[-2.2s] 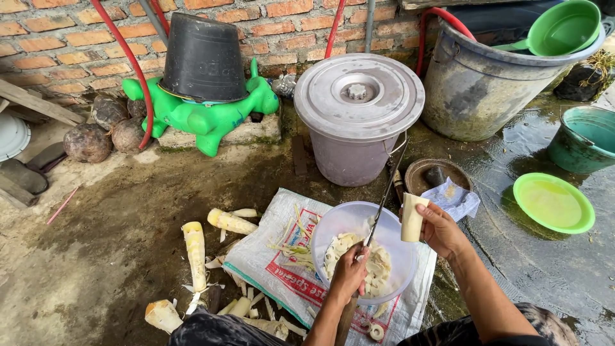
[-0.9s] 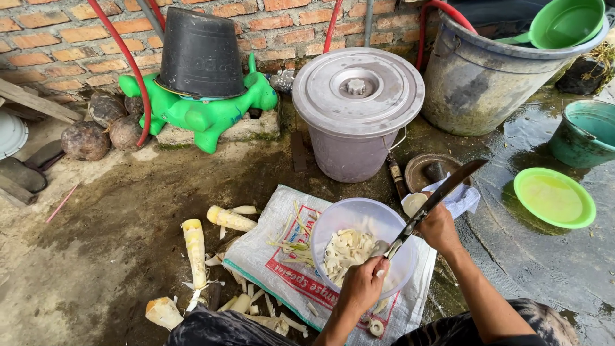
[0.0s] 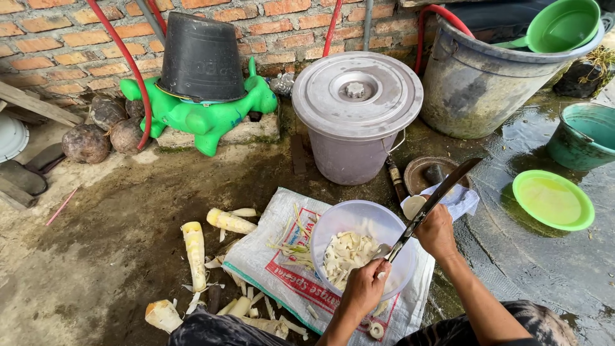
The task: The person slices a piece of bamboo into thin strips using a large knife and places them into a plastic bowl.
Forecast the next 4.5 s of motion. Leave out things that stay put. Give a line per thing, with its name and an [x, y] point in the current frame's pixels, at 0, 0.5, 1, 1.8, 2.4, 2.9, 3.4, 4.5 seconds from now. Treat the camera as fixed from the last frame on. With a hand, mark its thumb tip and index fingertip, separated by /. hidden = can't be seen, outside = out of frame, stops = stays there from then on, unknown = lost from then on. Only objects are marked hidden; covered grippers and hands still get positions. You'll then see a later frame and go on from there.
large knife with wooden handle: [411, 228] [395, 213] [400, 220] [405, 221] [412, 229] [382, 211] [369, 217] [392, 220]
peeled bamboo shoot piece: [414, 208] [409, 220] [415, 216] [412, 221] [411, 213] [403, 239] [402, 224] [402, 224]
left hand: [388, 264]/[386, 265] [381, 242]/[380, 242] [385, 249]/[387, 255] [385, 252]/[384, 251] [388, 263]/[385, 268] [372, 235]/[374, 236] [361, 242]/[359, 240] [374, 244]/[373, 239]
right hand: [412, 222]/[414, 207] [404, 236]/[404, 213] [408, 233]/[413, 214] [406, 239]/[407, 217] [406, 228]/[411, 210] [396, 255]/[389, 222] [405, 215]/[398, 204] [396, 240]/[397, 226]

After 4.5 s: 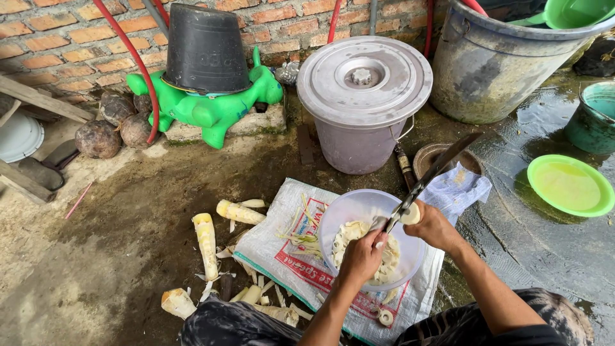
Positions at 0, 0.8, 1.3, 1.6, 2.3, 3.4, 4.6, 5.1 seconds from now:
large knife with wooden handle: [401, 210] [395, 214] [410, 214] [393, 209] [391, 199] [415, 213] [411, 220] [391, 205]
peeled bamboo shoot piece: [411, 213] [419, 207] [420, 208] [415, 208] [408, 221] [420, 207] [420, 197] [413, 214]
left hand: [383, 235]/[382, 229] [382, 244]/[380, 242] [390, 246]/[390, 236] [383, 234]/[383, 234] [384, 224]/[385, 224] [398, 244]/[397, 239] [387, 257]/[387, 242] [379, 235]/[379, 221]
right hand: [405, 230]/[407, 216] [412, 221]/[415, 202] [414, 221]/[416, 204] [407, 221]/[410, 203] [403, 238]/[401, 220] [413, 222]/[422, 203] [412, 214]/[418, 203] [402, 232]/[403, 209]

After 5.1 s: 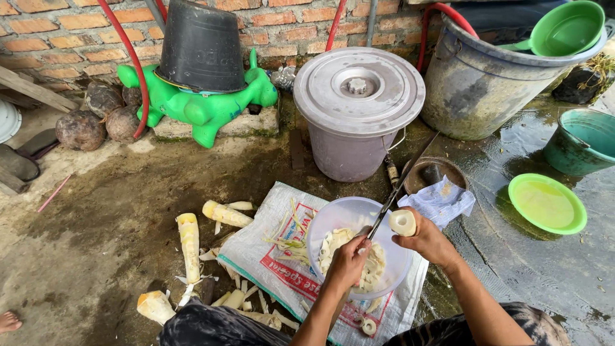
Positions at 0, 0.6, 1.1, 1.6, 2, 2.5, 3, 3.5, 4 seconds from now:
large knife with wooden handle: [382, 213] [393, 222] [407, 232] [399, 224] [398, 229] [405, 233] [390, 216] [401, 221] [391, 218]
peeled bamboo shoot piece: [404, 223] [411, 216] [413, 209] [411, 216] [409, 217] [411, 212] [404, 225] [408, 221] [411, 227]
left hand: [370, 242]/[370, 228] [376, 252]/[374, 245] [383, 271]/[380, 266] [380, 259]/[381, 258] [382, 257]/[380, 250] [383, 268]/[381, 263] [378, 240]/[378, 228] [385, 249]/[386, 236] [380, 244]/[379, 230]
right hand: [392, 240]/[394, 217] [406, 231]/[407, 211] [409, 223]/[416, 202] [404, 230]/[410, 213] [400, 232]/[408, 213] [407, 226]/[412, 207] [398, 242]/[398, 221] [403, 236]/[406, 221] [397, 235]/[399, 214]

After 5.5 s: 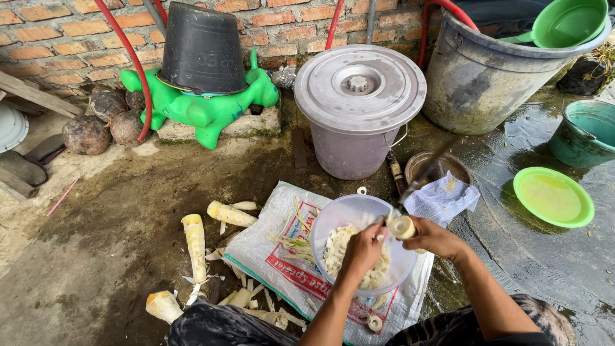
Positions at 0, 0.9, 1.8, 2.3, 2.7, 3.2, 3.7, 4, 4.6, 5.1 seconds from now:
large knife with wooden handle: [394, 210] [372, 205] [344, 184] [296, 188] [262, 192] [334, 191] [323, 189] [300, 186] [329, 201] [316, 200]
peeled bamboo shoot piece: [404, 229] [400, 200] [375, 205] [353, 215] [360, 200] [359, 203] [359, 210] [354, 220] [350, 202] [332, 212]
left hand: [384, 228]/[381, 218] [387, 215]/[383, 209] [366, 207]/[359, 192] [315, 198]/[311, 191] [274, 211]/[266, 203] [351, 202]/[351, 200] [348, 204]/[344, 197] [327, 202]/[323, 195] [328, 222]/[316, 202] [320, 218]/[323, 211]
right hand: [402, 249]/[394, 230] [413, 205]/[416, 186] [390, 202]/[378, 209] [361, 210]/[358, 207] [361, 216]/[361, 191] [359, 218]/[364, 192] [372, 218]/[357, 201] [367, 223]/[353, 210] [357, 190]/[354, 199] [338, 204]/[337, 203]

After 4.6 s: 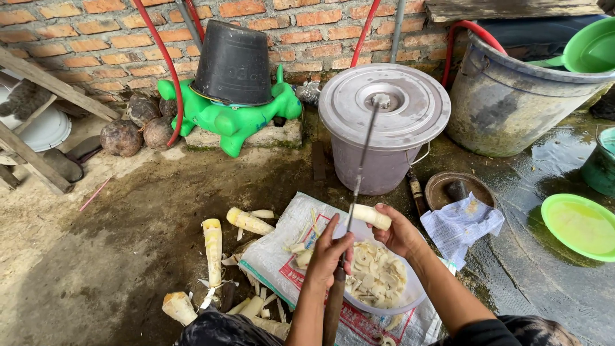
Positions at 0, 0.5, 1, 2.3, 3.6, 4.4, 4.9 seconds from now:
large knife with wooden handle: [351, 213] [338, 212] [300, 221] [373, 231] [424, 236] [419, 238] [402, 233]
peeled bamboo shoot piece: [371, 216] [352, 225] [346, 228] [415, 211] [428, 217] [422, 222] [429, 221]
left hand: [349, 234]/[338, 214] [341, 230]/[344, 223] [305, 229]/[290, 220] [369, 246]/[368, 239] [411, 267]/[404, 244] [408, 270]/[406, 251] [395, 266]/[394, 248]
right hand: [379, 204]/[375, 213] [360, 217]/[358, 216] [351, 230]/[350, 218] [410, 227]/[412, 202] [426, 232]/[432, 207] [418, 239]/[419, 223] [425, 236]/[432, 210]

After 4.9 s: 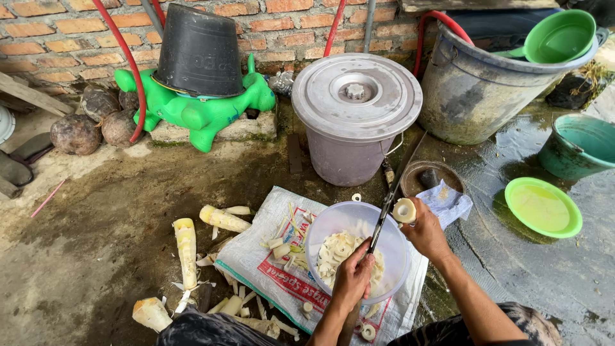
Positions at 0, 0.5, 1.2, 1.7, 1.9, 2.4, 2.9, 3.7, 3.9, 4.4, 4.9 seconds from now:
large knife with wooden handle: [380, 224] [398, 228] [397, 220] [380, 218] [389, 223] [394, 219] [399, 224] [396, 219] [395, 211] [404, 222] [375, 206]
peeled bamboo shoot piece: [405, 211] [404, 211] [399, 220] [400, 221] [406, 216] [399, 230] [396, 212] [403, 218] [397, 229] [406, 206] [394, 225]
left hand: [373, 257]/[372, 239] [386, 258]/[385, 240] [388, 244]/[381, 226] [378, 240]/[377, 226] [382, 250]/[379, 233] [385, 245]/[382, 233] [387, 252]/[381, 230] [385, 245]/[381, 226] [387, 232]/[387, 219] [393, 249]/[389, 228] [373, 225]/[373, 230]
right hand: [401, 226]/[407, 200] [400, 227]/[406, 211] [399, 238]/[399, 224] [399, 237]/[394, 213] [402, 232]/[403, 210] [399, 247]/[390, 228] [405, 224]/[396, 203] [400, 233]/[393, 215] [397, 246]/[383, 228] [405, 220]/[404, 204] [393, 243]/[386, 215]

